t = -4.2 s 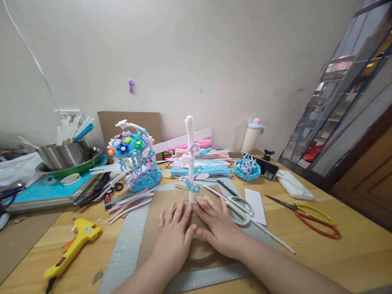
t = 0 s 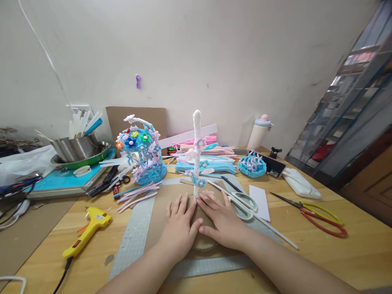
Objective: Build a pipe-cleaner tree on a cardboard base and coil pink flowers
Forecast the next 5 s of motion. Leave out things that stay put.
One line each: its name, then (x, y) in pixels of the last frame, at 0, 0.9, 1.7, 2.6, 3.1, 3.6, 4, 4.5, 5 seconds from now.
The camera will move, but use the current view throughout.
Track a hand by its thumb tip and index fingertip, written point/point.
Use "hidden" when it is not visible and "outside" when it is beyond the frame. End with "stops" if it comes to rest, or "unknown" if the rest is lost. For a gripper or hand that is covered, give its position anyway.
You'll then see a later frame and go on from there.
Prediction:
left hand: (199, 220)/(197, 200) (178, 204)/(181, 194) (154, 198)/(153, 187) (189, 211)/(187, 197) (192, 214)/(192, 199) (194, 216)/(194, 202) (195, 215)/(195, 201) (201, 218)/(197, 200) (201, 218)/(197, 200)

